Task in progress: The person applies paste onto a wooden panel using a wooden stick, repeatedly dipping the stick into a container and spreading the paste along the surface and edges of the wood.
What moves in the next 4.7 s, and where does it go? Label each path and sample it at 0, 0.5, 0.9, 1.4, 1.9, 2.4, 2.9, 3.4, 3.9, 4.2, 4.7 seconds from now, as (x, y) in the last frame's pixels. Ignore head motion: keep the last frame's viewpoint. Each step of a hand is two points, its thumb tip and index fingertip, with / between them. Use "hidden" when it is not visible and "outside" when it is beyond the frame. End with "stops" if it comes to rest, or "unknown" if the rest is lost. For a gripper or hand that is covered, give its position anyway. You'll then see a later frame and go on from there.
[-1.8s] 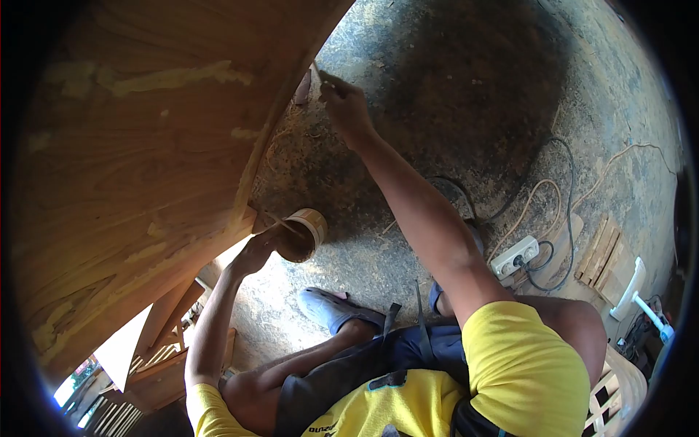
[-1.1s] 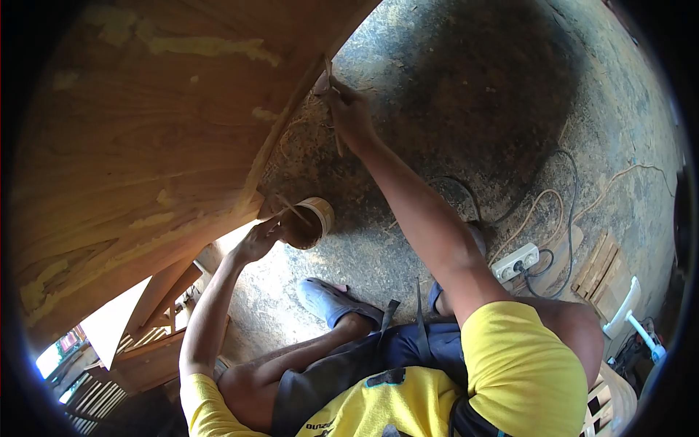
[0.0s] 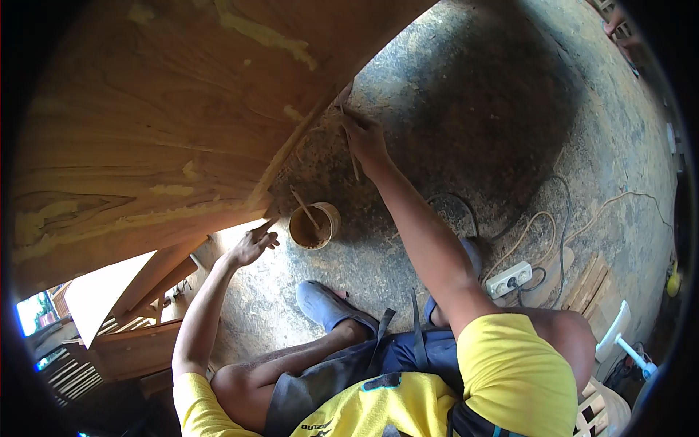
flat wooden stick: (349, 142) (369, 108) (336, 43) outside outside outside outside (163, 121) (301, 174) (333, 178) (321, 196)
small white paste bucket: (315, 225) (315, 225) (315, 225) (315, 225) (315, 225) (315, 225) (315, 225) (315, 224) (321, 193) (328, 191) (323, 196)
left hand: (274, 235)/(274, 217) (272, 230)/(271, 209) (271, 232)/(267, 211) (270, 235)/(267, 222) (275, 234)/(271, 219) (274, 233)/(271, 220) (294, 234)/(301, 210) (294, 221)/(303, 212) (298, 201)/(308, 189) (302, 219)/(306, 209) (302, 222)/(299, 213)
right hand: (345, 114)/(339, 110) (375, 89)/(361, 81) (347, 27)/(326, 15) outside outside outside (341, 21)/outside (205, 112)/(185, 107) (327, 156)/(320, 150) (357, 171)/(351, 167) (329, 187)/(334, 186)

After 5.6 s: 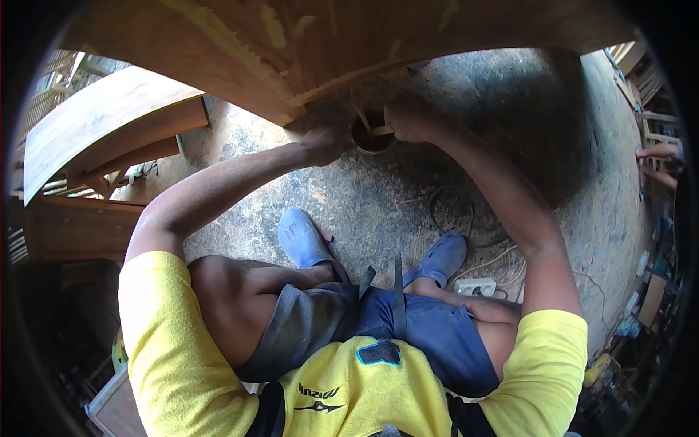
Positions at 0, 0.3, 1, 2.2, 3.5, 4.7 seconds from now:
flat wooden stick: (382, 130) (397, 124) (433, 112) (470, 70) (461, 59) (469, 68)
left hand: (355, 144)/(350, 139) (357, 149)/(355, 140) (307, 118)/(299, 111) (267, 107)/(252, 95) stops
right hand: (400, 122)/(400, 123) (389, 121)/(391, 121) (451, 114)/(444, 116) (472, 74)/(474, 66) (454, 65)/(462, 59) (464, 76)/(466, 68)

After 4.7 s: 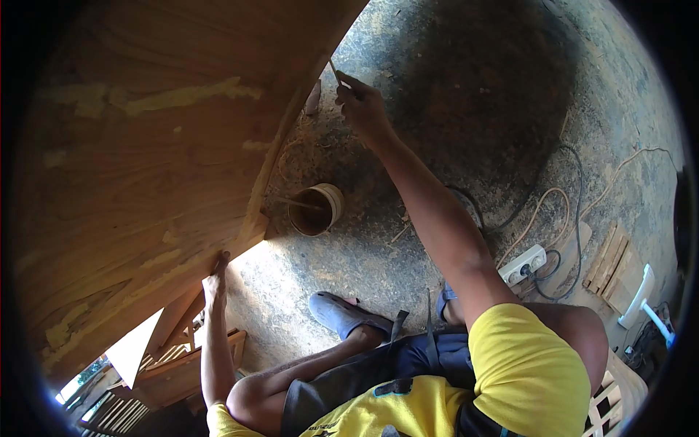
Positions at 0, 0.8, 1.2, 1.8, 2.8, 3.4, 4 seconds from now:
flat wooden stick: (336, 76) (337, 43) (340, 41) (354, 71) (354, 45) (350, 58) (347, 56)
right hand: (337, 91)/(336, 77) (337, 62)/(338, 49) (345, 57)/(343, 46) (355, 60)/(349, 49) (353, 55)/(352, 40) (347, 60)/(345, 45) (354, 70)/(350, 59)

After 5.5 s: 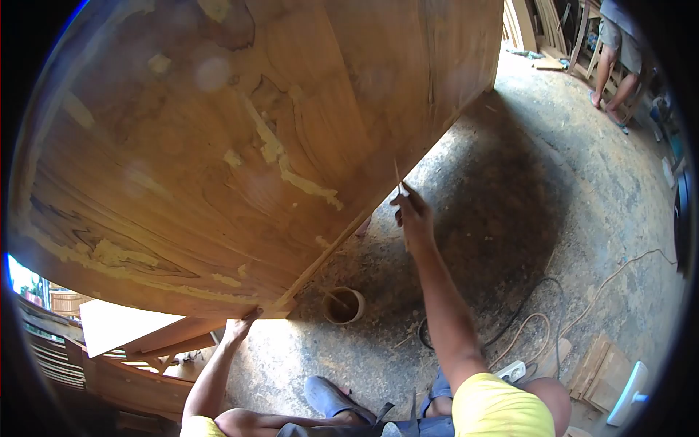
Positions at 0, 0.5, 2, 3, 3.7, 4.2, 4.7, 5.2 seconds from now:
flat wooden stick: (400, 191) (381, 200) (438, 203) (474, 197) hidden hidden (470, 213) (420, 120)
small white paste bucket: (344, 306) (344, 306) (445, 218) stops
right hand: (400, 197)/(398, 185) (385, 212)/(384, 203) (457, 204)/(452, 194) (495, 207)/(482, 195) (453, 218)/(455, 219) (445, 220)/(455, 213) (481, 216)/(483, 219) (438, 145)/(427, 135)

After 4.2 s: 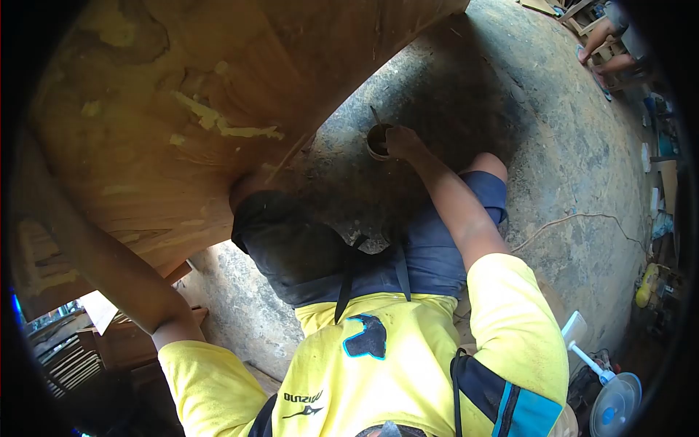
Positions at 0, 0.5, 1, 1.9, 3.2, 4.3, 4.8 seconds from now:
flat wooden stick: hidden (408, 140) (350, 71) (291, 41) (297, 44) (308, 58) (308, 57)
right hand: (383, 143)/(394, 137) (419, 144)/(421, 147) (365, 97)/(356, 84) (309, 70)/(305, 38) (314, 73)/(309, 42) (319, 86)/(321, 57) (320, 89)/(317, 53)

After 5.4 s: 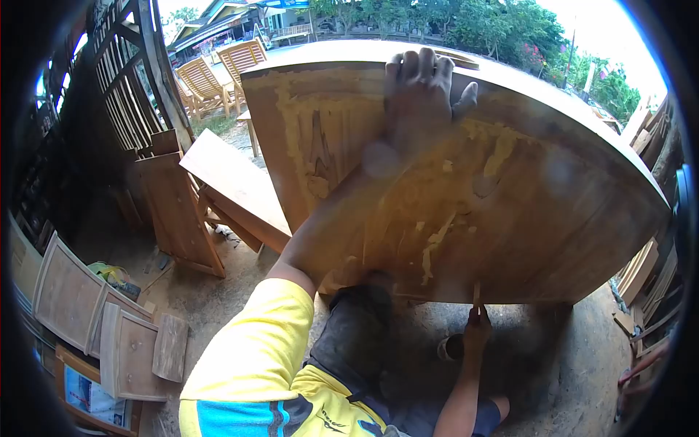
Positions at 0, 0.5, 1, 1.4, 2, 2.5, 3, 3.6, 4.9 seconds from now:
flat wooden stick: (476, 298) (480, 352) (482, 343) (484, 336) (486, 322) (468, 287) (464, 286) (467, 295) (465, 263)
left hand: (470, 87)/(444, 64) (446, 96)/(426, 76) (435, 70)/(411, 55) (429, 56)/(404, 43) (427, 50)/(397, 36) (430, 53)/(401, 42) (427, 48)/(397, 40) (425, 49)/(394, 45) (430, 56)/(395, 46)
right hand: (474, 311)/(481, 302) (487, 361)/(486, 358) (466, 353)/(465, 354) (462, 350)/(463, 351) (489, 333)/(486, 325) (455, 300)/(470, 291) (451, 297)/(466, 287) (452, 311)/(472, 296) (454, 288)/(471, 270)

